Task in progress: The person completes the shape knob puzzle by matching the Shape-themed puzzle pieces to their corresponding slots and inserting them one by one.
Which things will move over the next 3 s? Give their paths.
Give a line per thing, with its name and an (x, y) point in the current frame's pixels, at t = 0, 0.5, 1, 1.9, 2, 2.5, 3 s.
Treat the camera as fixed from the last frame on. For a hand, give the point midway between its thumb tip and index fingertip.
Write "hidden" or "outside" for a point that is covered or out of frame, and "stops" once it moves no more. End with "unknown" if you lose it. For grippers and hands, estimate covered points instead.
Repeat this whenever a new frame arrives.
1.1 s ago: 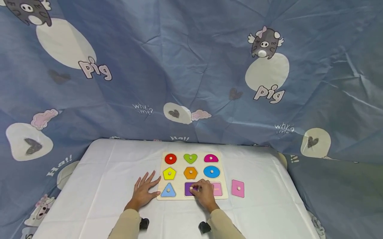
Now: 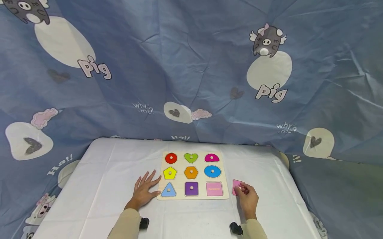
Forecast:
pink rectangle puzzle piece: (239, 188) (239, 188) (238, 188) (234, 188) (233, 188) (223, 188) (216, 188)
right hand: (234, 186) (236, 188) (236, 188) (232, 186) (231, 186) (221, 186) (213, 187)

